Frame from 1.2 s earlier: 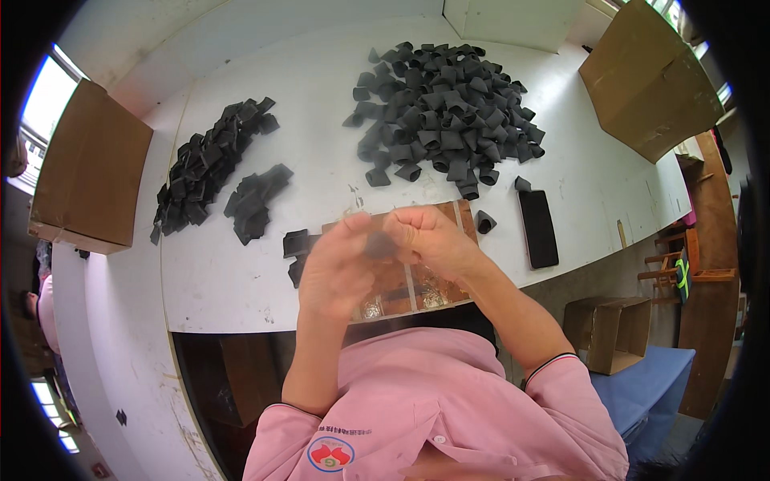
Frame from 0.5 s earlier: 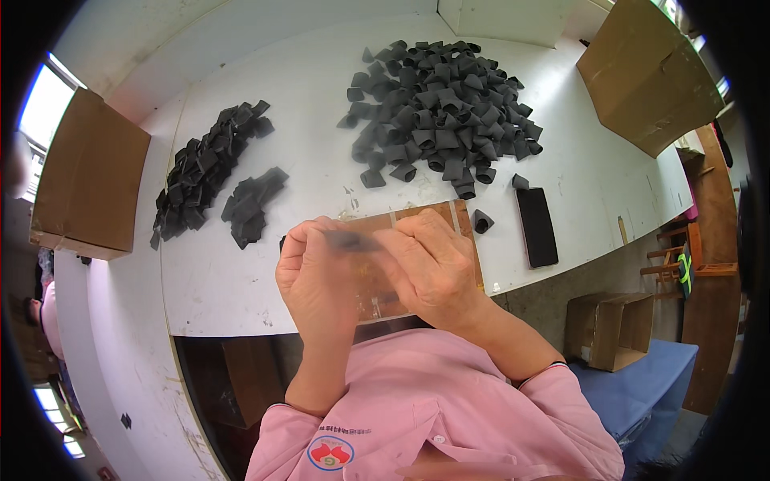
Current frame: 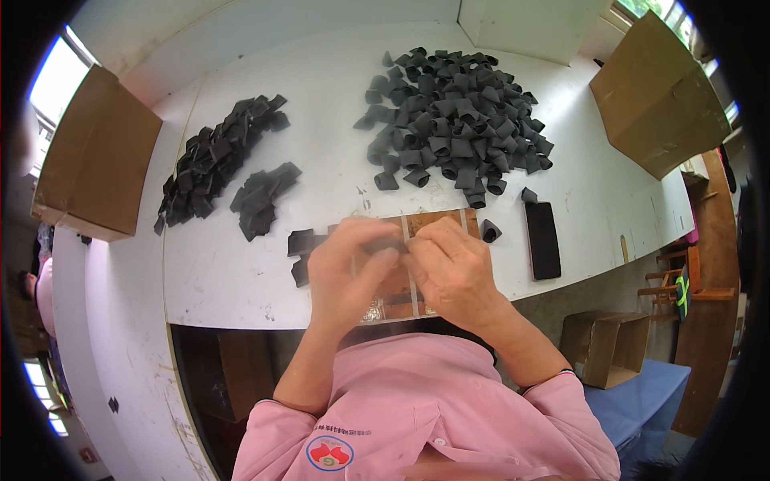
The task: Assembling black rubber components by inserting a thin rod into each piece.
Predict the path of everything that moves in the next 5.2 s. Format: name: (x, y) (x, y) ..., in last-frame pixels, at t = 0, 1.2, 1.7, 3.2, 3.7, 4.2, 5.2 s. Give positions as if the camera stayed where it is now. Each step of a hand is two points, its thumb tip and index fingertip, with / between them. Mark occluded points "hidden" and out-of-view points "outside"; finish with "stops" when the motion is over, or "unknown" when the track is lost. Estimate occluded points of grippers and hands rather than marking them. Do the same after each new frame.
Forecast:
black rubber sleeve: hidden (308, 234) (299, 231) (393, 247) (401, 251) (389, 249) (394, 249)
left hand: (382, 249)/(382, 232) (306, 254)/(306, 246) (300, 245)/(299, 241) (362, 245)/(382, 226) (384, 246)/(381, 223) (371, 254)/(374, 243) (373, 243)/(367, 239)
right hand: (413, 260)/(415, 251) (372, 312)/(375, 309) (368, 312)/(372, 310) (411, 226)/(410, 245) (405, 234)/(410, 246) (397, 269)/(407, 241) (411, 263)/(413, 243)

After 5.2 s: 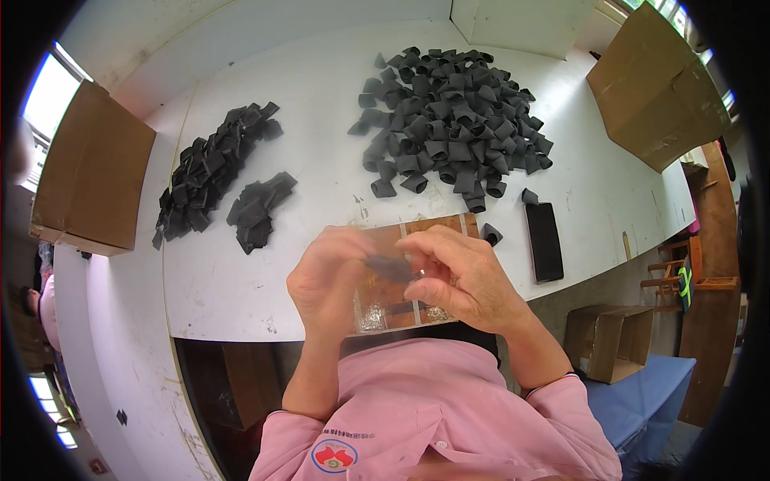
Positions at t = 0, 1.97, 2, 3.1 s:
black rubber sleeve: (390, 267) (437, 254) (430, 261) (426, 266)
left hand: (368, 262)/(361, 258) (372, 287)/(356, 253) (385, 293)/(369, 260) (402, 378)/(401, 364)
right hand: (407, 280)/(409, 259) (449, 264)/(428, 278) (450, 267)/(422, 287) (451, 251)/(446, 246)

